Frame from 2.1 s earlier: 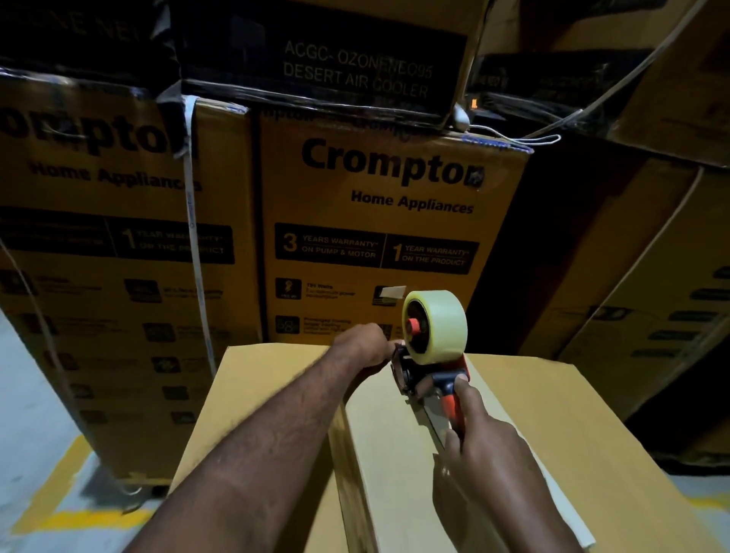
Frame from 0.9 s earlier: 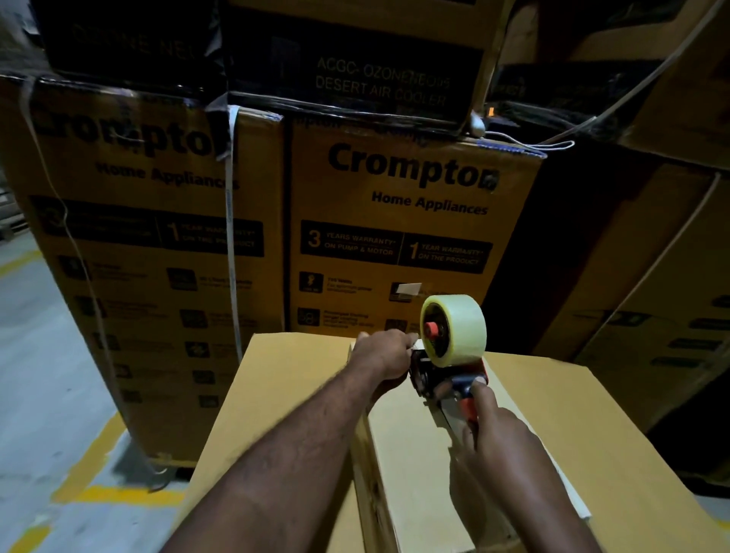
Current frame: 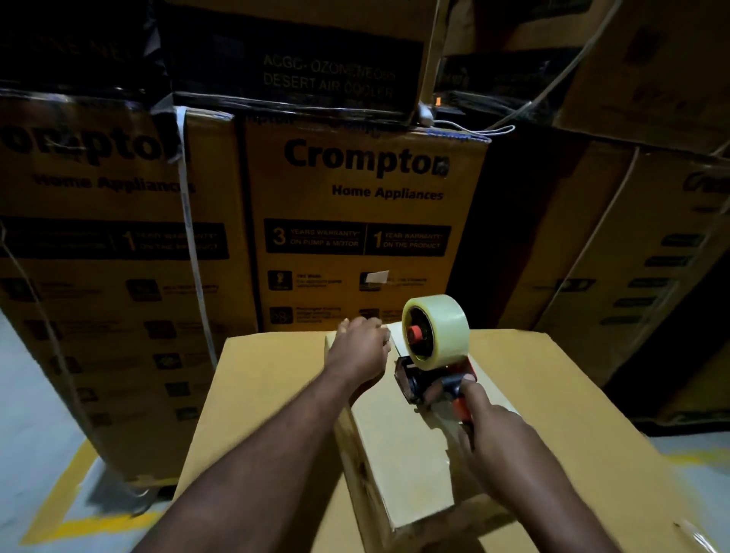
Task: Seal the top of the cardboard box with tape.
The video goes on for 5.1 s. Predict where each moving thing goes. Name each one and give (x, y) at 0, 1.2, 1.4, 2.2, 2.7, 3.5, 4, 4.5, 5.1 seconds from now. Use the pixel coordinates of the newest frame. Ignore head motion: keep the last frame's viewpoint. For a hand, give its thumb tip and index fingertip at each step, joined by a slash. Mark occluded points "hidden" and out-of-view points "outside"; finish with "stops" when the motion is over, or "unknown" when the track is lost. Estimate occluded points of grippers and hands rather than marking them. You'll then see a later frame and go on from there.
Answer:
red and black tape dispenser: (437, 363) (509, 445) (509, 448) (534, 479) (562, 528) outside outside outside outside
small cardboard box: (420, 439) (471, 477) (464, 474) (462, 474) (458, 470) (451, 464) (453, 466) (453, 463) (459, 470)
left hand: (389, 340)/(388, 329) (479, 482)/(412, 404) (478, 490)/(431, 424) (480, 512)/(448, 423) (476, 507)/(470, 440) (465, 499)/(476, 459) (466, 494)/(470, 458) (479, 490)/(467, 437) (480, 487)/(466, 434)
right hand: (455, 411)/(462, 365) (563, 511)/(540, 449) (562, 523)/(539, 461) outside/(566, 486) outside/(604, 540) outside outside outside outside

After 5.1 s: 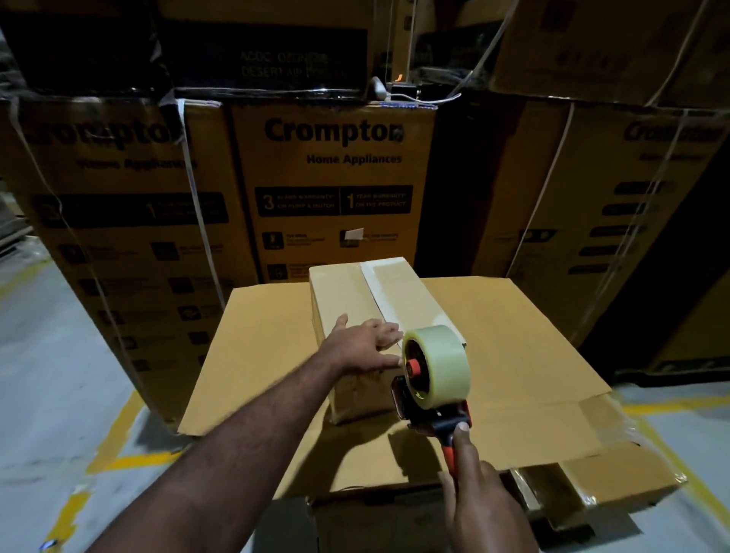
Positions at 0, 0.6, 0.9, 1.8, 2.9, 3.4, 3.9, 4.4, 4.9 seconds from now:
red and black tape dispenser: (436, 400) (418, 385) (420, 395) (423, 291) (421, 285) (415, 271) (381, 249) (365, 245) (362, 244)
small cardboard box: (381, 337) (379, 335) (379, 337) (385, 333) (391, 335) (396, 325) (384, 313) stops
left hand: (402, 355)/(401, 328) (393, 371)/(402, 336) (393, 380)/(401, 332) (373, 363)/(383, 339) (334, 324)/(317, 306) (325, 278)/(338, 289) (318, 260)/(348, 284) (341, 283)/(348, 288) (316, 286)/(326, 282)
right hand: (422, 493)/(460, 405) (416, 434)/(443, 389) (406, 444)/(436, 400) (428, 329)/(426, 312) (436, 301)/(427, 294) (423, 292)/(419, 286) (385, 288)/(397, 258) (372, 292)/(385, 248) (377, 290)/(386, 247)

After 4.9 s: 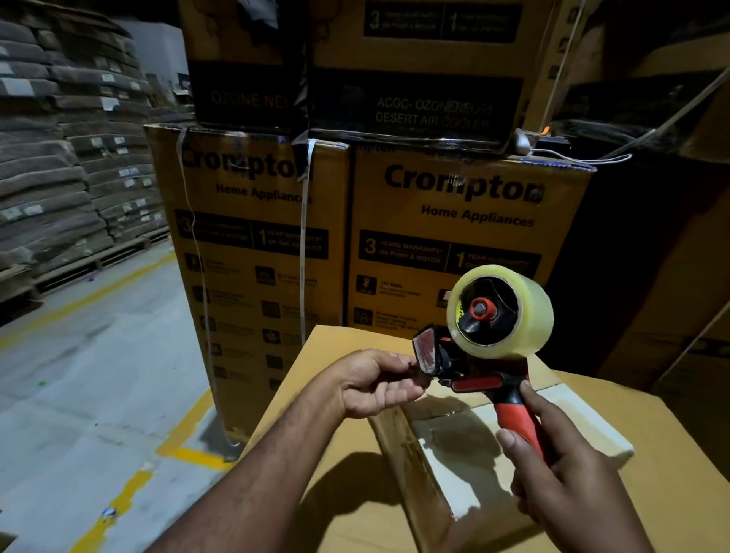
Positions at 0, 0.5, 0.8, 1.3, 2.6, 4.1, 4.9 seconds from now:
red and black tape dispenser: (492, 358) (455, 354) (452, 350) (446, 372) (451, 394) (430, 377) (452, 422)
small cardboard box: (490, 448) (490, 448) (490, 448) (490, 448) (490, 448) (471, 421) (492, 444)
left hand: (408, 369)/(421, 369) (400, 363)/(410, 358) (399, 350)/(404, 343) (383, 337)/(382, 337) (393, 363)/(391, 359) (397, 338)/(385, 357) (402, 369)/(376, 341)
right hand: (503, 431)/(532, 377) (462, 430)/(484, 368) (450, 418)/(475, 366) (444, 447)/(463, 384) (446, 493)/(457, 426) (437, 425)/(461, 373) (482, 489)/(486, 418)

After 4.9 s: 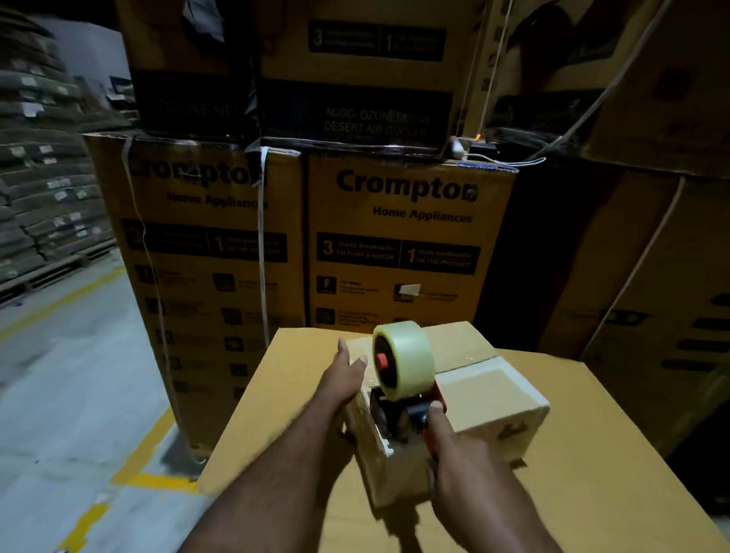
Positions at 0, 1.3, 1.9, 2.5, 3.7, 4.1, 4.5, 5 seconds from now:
red and black tape dispenser: (405, 390) (405, 384) (423, 407) (424, 372) (423, 425) (424, 428) (435, 426) (478, 364)
small cardboard box: (443, 410) (439, 400) (454, 415) (443, 376) (444, 384) (440, 377) stops
left hand: (363, 357)/(338, 334) (363, 358)/(352, 339) (402, 453)/(384, 385) (387, 396)/(391, 360) (403, 409)/(409, 378) (397, 412)/(398, 373) (401, 395)/(394, 376) (411, 395)/(413, 367)
right hand: (431, 442)/(432, 383) (427, 457)/(431, 387) (438, 478)/(453, 407) (436, 424)/(453, 372) (430, 487)/(456, 435) (420, 482)/(445, 436) (441, 476)/(455, 436) (493, 404)/(488, 379)

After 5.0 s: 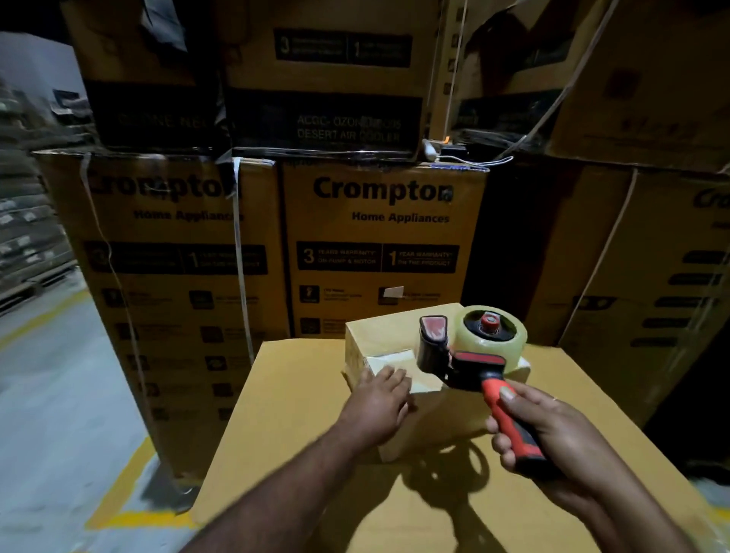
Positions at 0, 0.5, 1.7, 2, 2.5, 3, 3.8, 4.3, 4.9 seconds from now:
red and black tape dispenser: (477, 361) (423, 329) (481, 321) (557, 329) (552, 325) (524, 313) (519, 312) (550, 310) (528, 320)
small cardboard box: (433, 376) (429, 385) (428, 389) (424, 390) (406, 392) stops
left hand: (408, 399)/(407, 370) (381, 383)/(383, 374) (447, 370)/(439, 354) (520, 389)/(505, 380) (502, 373)/(490, 373) (459, 307)/(472, 328) (489, 326)/(498, 337) (503, 332)/(505, 336) (465, 319)/(468, 324)
right hand: (496, 400)/(487, 376) (425, 358)/(425, 344) (480, 346)/(478, 332) (557, 356)/(563, 337) (556, 356)/(566, 333) (526, 349)/(540, 324) (523, 370)/(548, 325) (552, 366)/(583, 323) (530, 367)/(558, 328)

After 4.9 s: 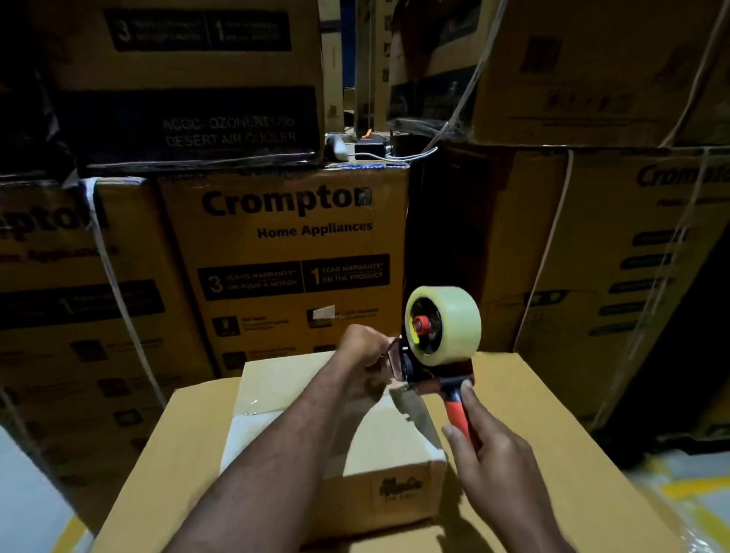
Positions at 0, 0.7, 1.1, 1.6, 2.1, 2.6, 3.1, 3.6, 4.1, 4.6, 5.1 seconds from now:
red and black tape dispenser: (440, 359) (425, 369) (419, 372) (402, 363) (398, 361) (403, 356) (405, 387) (408, 395) (438, 440) (438, 453) (454, 496)
small cardboard box: (335, 442) (335, 442) (335, 442) (335, 442) (327, 435) (331, 438) (330, 438) (330, 440) (334, 443) (323, 458) (319, 459)
left hand: (389, 346)/(391, 354) (395, 334)/(392, 339) (389, 339)/(385, 343) (383, 340)/(379, 347) (386, 340)/(380, 342) (397, 351)/(388, 355) (397, 344)/(397, 340) (402, 384)/(428, 372) (418, 419)/(436, 395) (414, 479)/(417, 415) (411, 488)/(429, 456)
right hand: (445, 421)/(475, 368) (410, 456)/(435, 404) (407, 453)/(430, 402) (396, 424)/(421, 376) (401, 414)/(425, 368) (405, 404)/(423, 366) (414, 438)/(434, 388) (420, 453)/(438, 398) (451, 517)/(473, 450) (455, 527)/(470, 461) outside/(497, 516)

